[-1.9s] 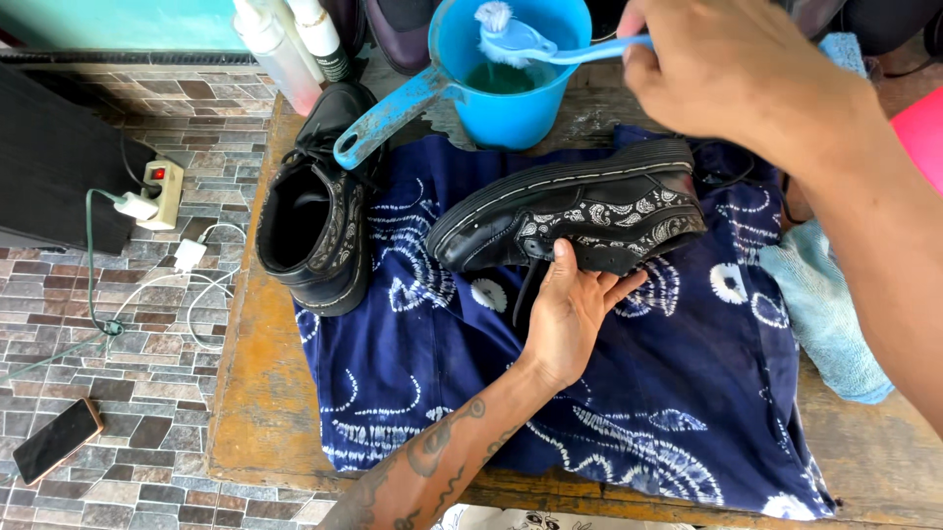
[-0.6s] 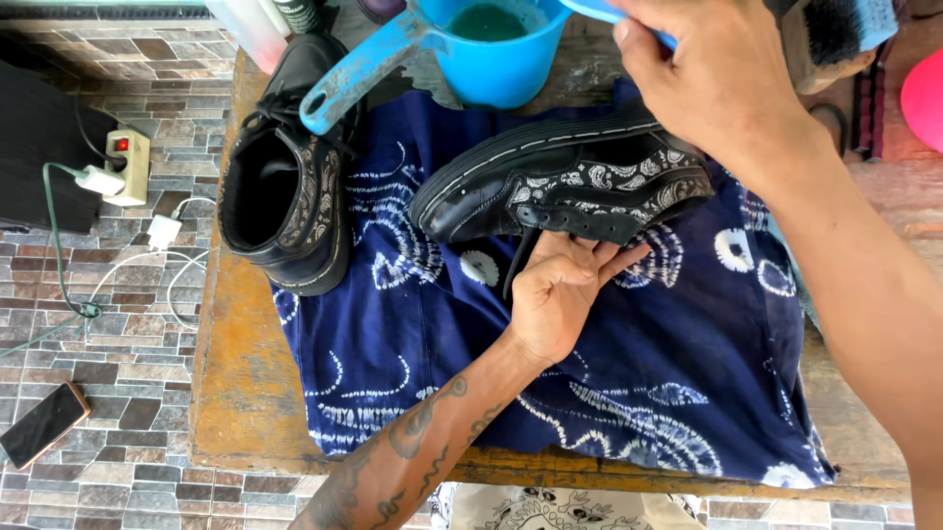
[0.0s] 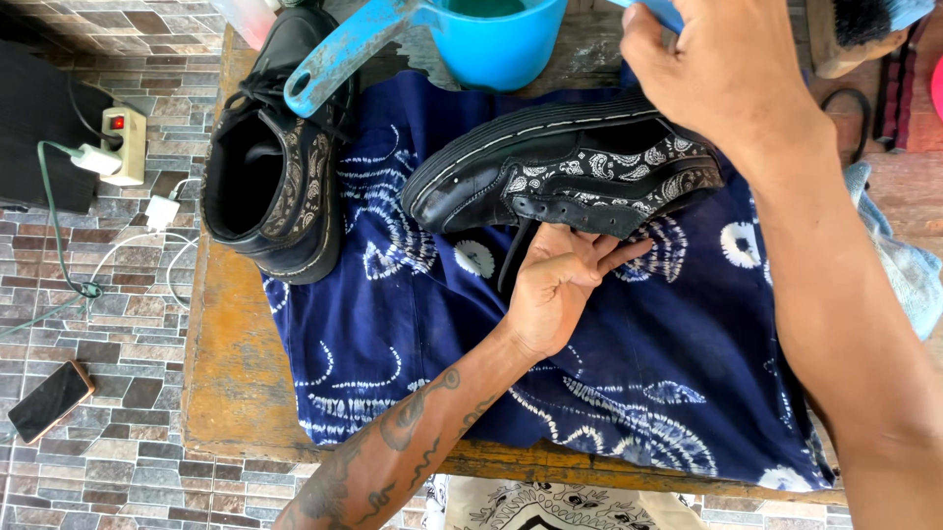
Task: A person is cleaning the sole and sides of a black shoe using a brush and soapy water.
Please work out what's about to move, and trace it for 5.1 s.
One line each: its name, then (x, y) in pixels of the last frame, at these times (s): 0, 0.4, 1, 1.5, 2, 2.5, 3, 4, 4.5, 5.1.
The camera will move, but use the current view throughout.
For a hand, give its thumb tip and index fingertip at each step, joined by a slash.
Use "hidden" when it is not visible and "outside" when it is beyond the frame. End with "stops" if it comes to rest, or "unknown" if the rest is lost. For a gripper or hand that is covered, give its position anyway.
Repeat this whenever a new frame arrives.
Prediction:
blue long-handled scrub brush: (660, 10) (639, 5) outside outside outside outside (585, 55) (637, 210) (645, 221) (693, 221)
black paisley-patterned shoe: (563, 169) (560, 165) (558, 163) (563, 163) (564, 162) (552, 161) stops
left hand: (596, 279)/(604, 214) (596, 271)/(572, 268) (597, 260)/(571, 278) (604, 263)/(554, 278) (601, 264)/(580, 268) (592, 248)/(601, 217) (523, 198)/(590, 163) (500, 199)/(577, 178) (482, 203)/(587, 199) (464, 210)/(581, 173)
right hand: (645, 16)/(659, 12) (633, 9)/(661, 50) (627, 12)/outside unknown

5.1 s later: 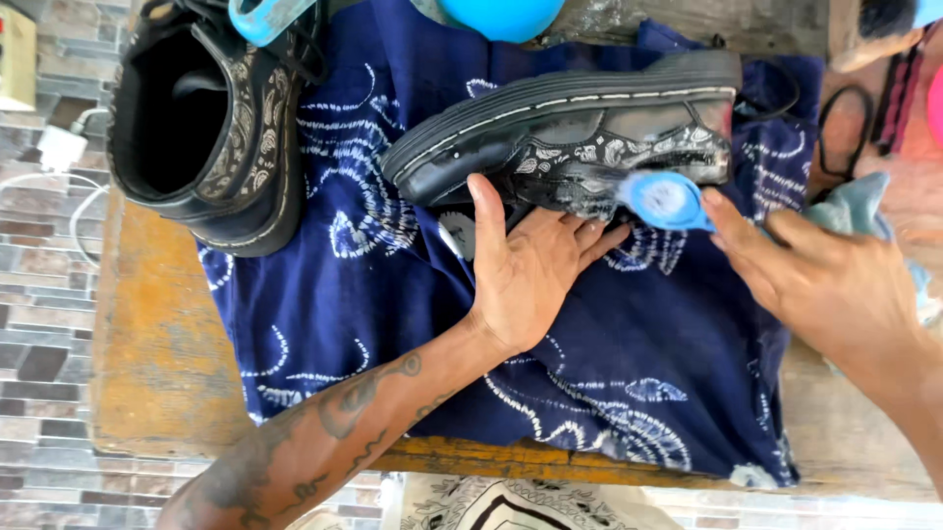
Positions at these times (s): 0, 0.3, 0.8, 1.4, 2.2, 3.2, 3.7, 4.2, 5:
blue long-handled scrub brush: (710, 216) (629, 214) (619, 222) (651, 223) (690, 199) (763, 170) (805, 170) (751, 174) (615, 192)
black paisley-patterned shoe: (567, 140) (576, 124) (575, 134) (563, 142) (574, 138) (574, 130) (587, 131) (573, 132) (583, 133)
left hand: (469, 188)/(602, 154) (463, 193)/(595, 183) (455, 189)/(588, 191) (457, 200)/(595, 189) (527, 191)/(611, 160) (528, 180)/(598, 134) (587, 191)/(629, 170) (494, 188)/(589, 140) (491, 189)/(614, 163)
right hand: (715, 240)/(697, 195) (664, 226)/(597, 183) (656, 239)/(574, 185) (673, 237)/(639, 207) (698, 218)/(686, 177) (757, 192)/(757, 146) (792, 197)/(800, 148) (744, 199)/(742, 160) (632, 204)/(604, 167)

